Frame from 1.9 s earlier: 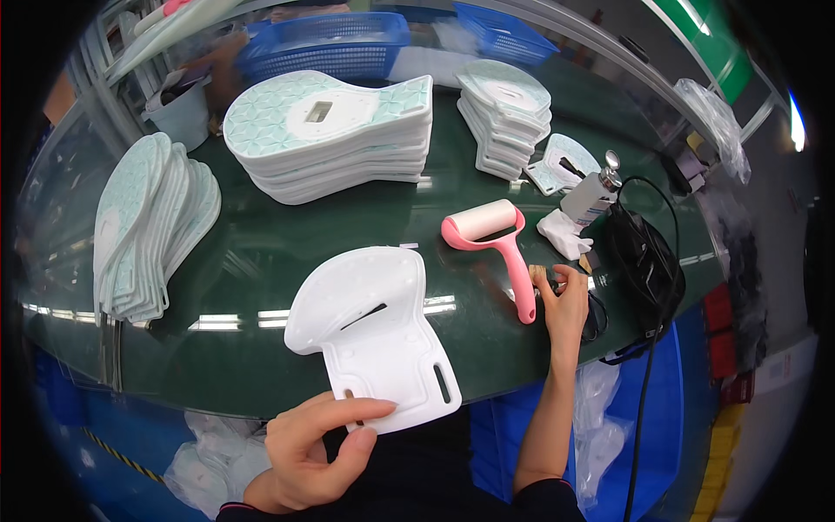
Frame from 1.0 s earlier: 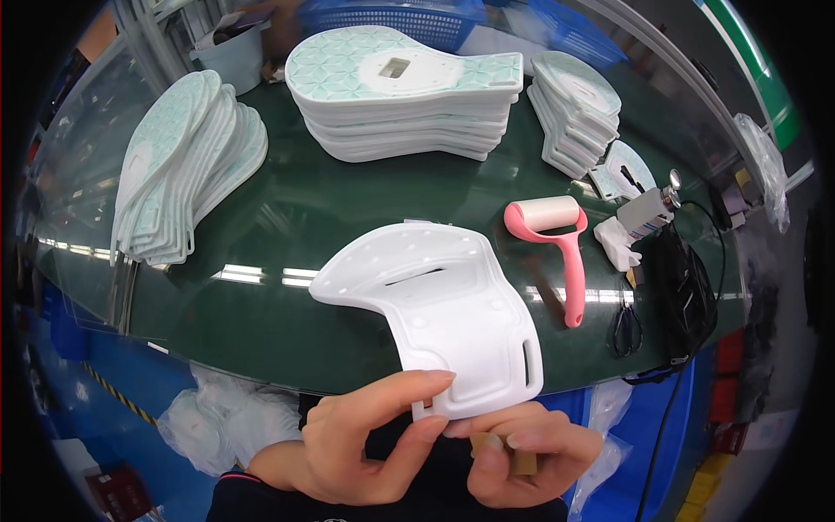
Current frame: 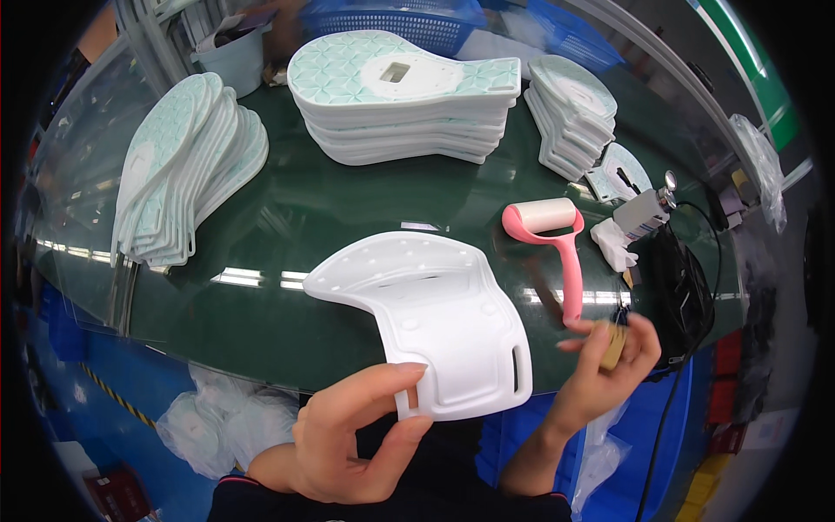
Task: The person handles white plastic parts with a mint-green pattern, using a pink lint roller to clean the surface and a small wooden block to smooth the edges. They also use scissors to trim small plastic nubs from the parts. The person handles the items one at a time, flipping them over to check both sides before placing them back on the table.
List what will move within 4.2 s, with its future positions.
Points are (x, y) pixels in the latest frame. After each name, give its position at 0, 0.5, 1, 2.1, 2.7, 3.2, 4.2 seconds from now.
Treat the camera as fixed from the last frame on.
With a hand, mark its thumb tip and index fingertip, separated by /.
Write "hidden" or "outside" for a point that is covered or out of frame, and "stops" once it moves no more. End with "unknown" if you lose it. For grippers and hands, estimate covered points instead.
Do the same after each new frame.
white and mint patterned plastic panel: (431, 311) (399, 338) (415, 321) (426, 383) (427, 413) (410, 390) (409, 386)
pink lint roller: (555, 239) (555, 239) (555, 239) (555, 239) (555, 239) (589, 239) (573, 251)
small tan block: (612, 346) (590, 271) stops
left hand: (423, 415)/(395, 366) (421, 453)/(423, 412) (369, 382)/(345, 352) (412, 397)/(385, 340) (385, 425)/(378, 406) (371, 403)/(371, 384) (369, 415)/(344, 399)
right hand: (603, 326)/(634, 316) (542, 317)/(460, 337) (482, 352)/(446, 303) (447, 395)/(467, 331) (503, 356)/(506, 305) (620, 273)/(606, 267) (605, 276)/(595, 263)

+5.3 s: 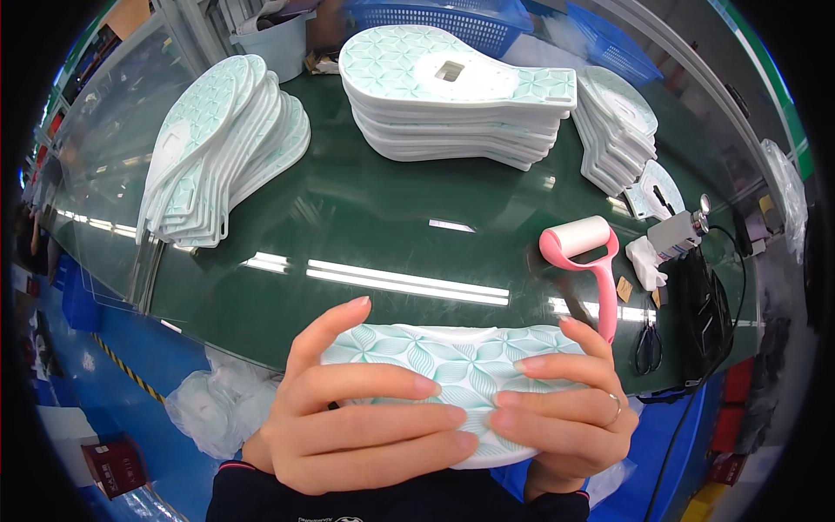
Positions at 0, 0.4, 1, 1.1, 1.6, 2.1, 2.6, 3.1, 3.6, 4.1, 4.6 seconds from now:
white and mint patterned plastic panel: (459, 378) (458, 378) (470, 345) (474, 364) (466, 364) (440, 358) (419, 368) (398, 344) (424, 358) (477, 352) (472, 343)
pink lint roller: (590, 262) (590, 262) (590, 262) (590, 262) (590, 262) (588, 249) (635, 310) (591, 302) (603, 252) (608, 262) (608, 262)
left hand: (442, 441)/(449, 440) (443, 447)/(441, 433) (461, 447)/(370, 280) (459, 444)/(402, 316) (453, 435)/(424, 346) (388, 346)/(399, 292) (364, 349)/(397, 304) (336, 315)/(374, 285) (348, 327)/(391, 289) (433, 503)/(373, 264) (442, 445)/(417, 367)
right hand: (500, 429)/(496, 417) (493, 427)/(490, 417) (580, 388)/(593, 354) (574, 393)/(588, 360) (526, 395)/(549, 362) (586, 286)/(593, 260) (666, 321)/(656, 297) (617, 340)/(637, 299) (621, 333)/(624, 269) (501, 367)/(522, 349) (512, 372)/(518, 342)

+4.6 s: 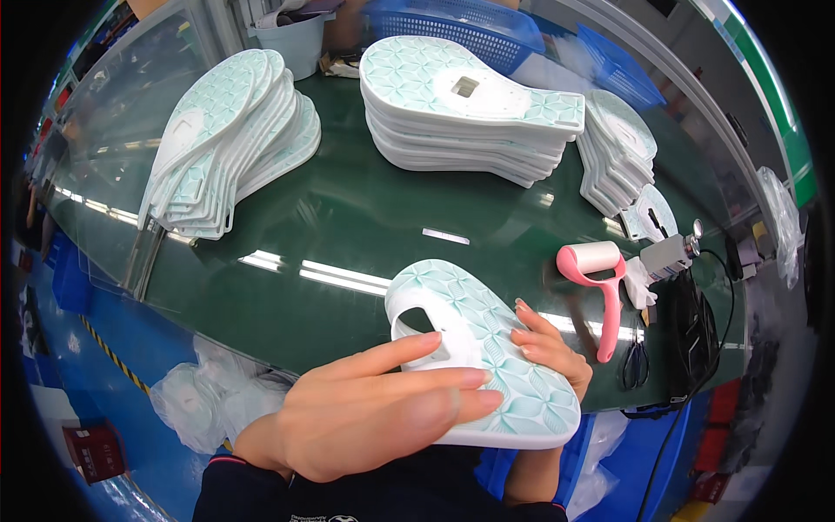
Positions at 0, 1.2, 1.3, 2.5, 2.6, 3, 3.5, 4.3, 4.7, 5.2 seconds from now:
white and mint patterned plastic panel: (480, 346) (517, 378) (518, 378) (508, 360) (510, 369) (504, 376) (473, 358) (462, 309) (456, 103) (459, 79)
left hand: (448, 441)/(463, 353) (428, 393)/(417, 364) (431, 395)/(423, 367) (449, 350)/(447, 345) (460, 375)/(460, 371) (451, 376)/(443, 381) (424, 332)/(422, 310) (349, 265)/(357, 265) (355, 11)/(354, 33) (408, 57)/(377, 50)
right hand: (511, 377)/(518, 349) (513, 411)/(569, 343) (519, 413)/(581, 339) (519, 378)/(549, 313) (533, 372)/(541, 311) (528, 380)/(543, 319) (503, 388)/(540, 351) (575, 312)/(505, 293) (594, 173)/(589, 141) (545, 126)/(593, 105)

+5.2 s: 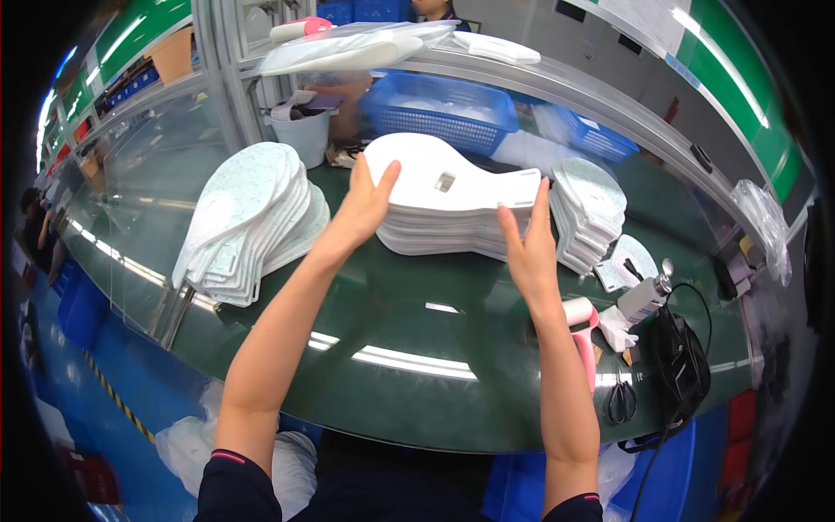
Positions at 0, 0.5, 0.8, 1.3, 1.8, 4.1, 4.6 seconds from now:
white and mint patterned plastic panel: (232, 201) (238, 193) (231, 171) (473, 355) (518, 349) (485, 413) (467, 431)
left hand: (396, 163)/(372, 152) (262, 212)/(248, 187) (206, 169)/(204, 167) (442, 417)/(460, 380) (424, 406)/(424, 341) (458, 452)/(456, 347) (480, 383)/(480, 393)
right hand: (506, 211)/(549, 183) (481, 335)/(496, 279) (445, 400)/(446, 357) (500, 444)/(521, 366) (619, 383)/(587, 343) (567, 409)/(505, 384) (563, 434)/(492, 414)

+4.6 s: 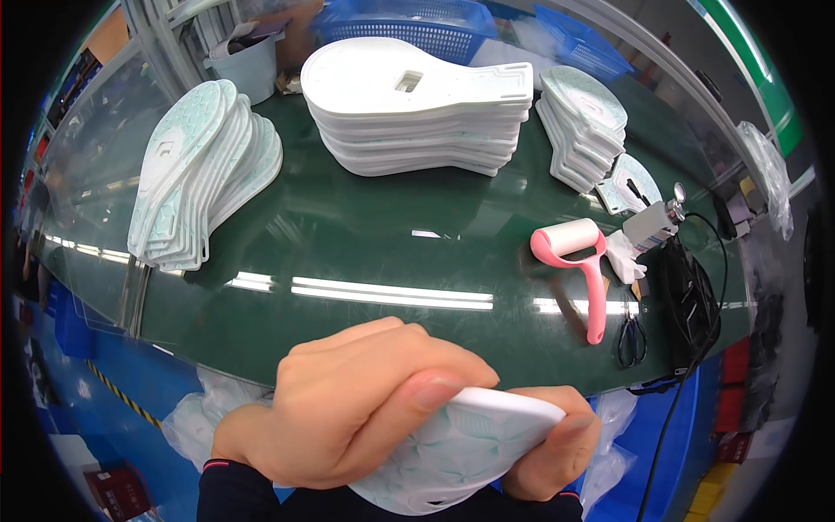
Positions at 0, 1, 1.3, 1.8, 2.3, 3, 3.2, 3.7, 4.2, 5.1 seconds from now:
white and mint patterned plastic panel: (450, 446) (409, 335) (410, 337) (439, 374) (489, 360) (498, 365) (497, 365) (502, 365) (501, 364) (476, 379)
small tan block: (604, 286) (605, 287) (612, 294) (554, 408) (524, 441) (518, 450) (517, 449) (517, 447) (523, 446) (541, 456)
left hand: (467, 377)/(470, 375) (340, 315)/(330, 303) (348, 328)/(339, 311) (401, 367)/(407, 339) (415, 401)/(420, 366) (425, 411)/(418, 381) (426, 415)/(418, 384) (428, 409)/(423, 383) (435, 408)/(426, 385) (407, 394)/(405, 380)
right hand: (592, 430)/(490, 393) (601, 290)/(614, 285) (602, 292)/(611, 289) (571, 392)/(576, 354) (453, 418)/(517, 398) (450, 416)/(510, 404) (452, 415)/(509, 406) (453, 416)/(506, 403) (457, 414)/(508, 401) (508, 417)/(554, 394)

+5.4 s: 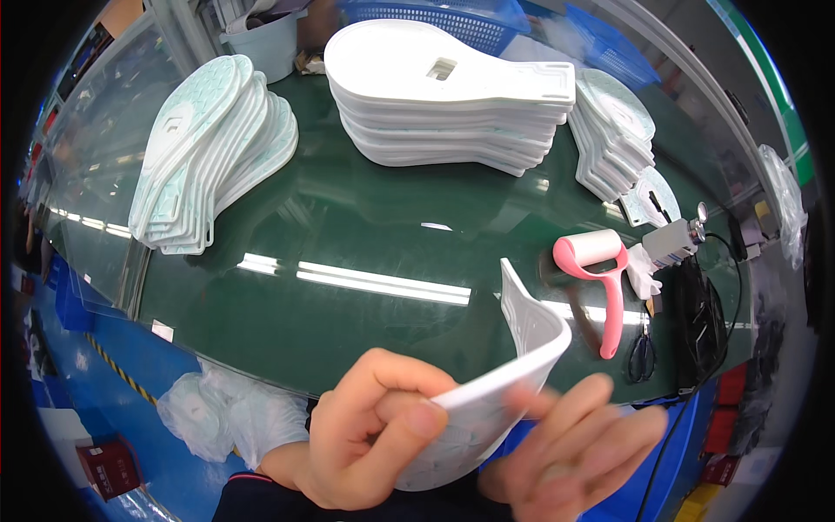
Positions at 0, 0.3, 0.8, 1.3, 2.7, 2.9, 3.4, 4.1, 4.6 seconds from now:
white and mint patterned plastic panel: (483, 405) (491, 423) (492, 432) (495, 431) (516, 331) (524, 328) (603, 287) (547, 233) (482, 304)
small tan block: (643, 376) (671, 319) (671, 320) (630, 299) (630, 299) (630, 299) (630, 299) (630, 299) hidden
left hand: (435, 416)/(442, 392) (419, 407)/(448, 382) (419, 429)/(447, 391) (452, 416)/(476, 382) (397, 417)/(350, 345) (399, 416)/(351, 337) (469, 502)/(486, 386) (525, 482)/(484, 273) (331, 370)/(417, 283)
right hand: (562, 467)/(585, 438) (682, 312)/(681, 301) (677, 305)/(674, 296) (544, 447)/(575, 324) (636, 419)/(605, 331) (646, 429)/(606, 326) (751, 273)/(653, 176) (502, 380)/(532, 253) (606, 405)/(568, 311)

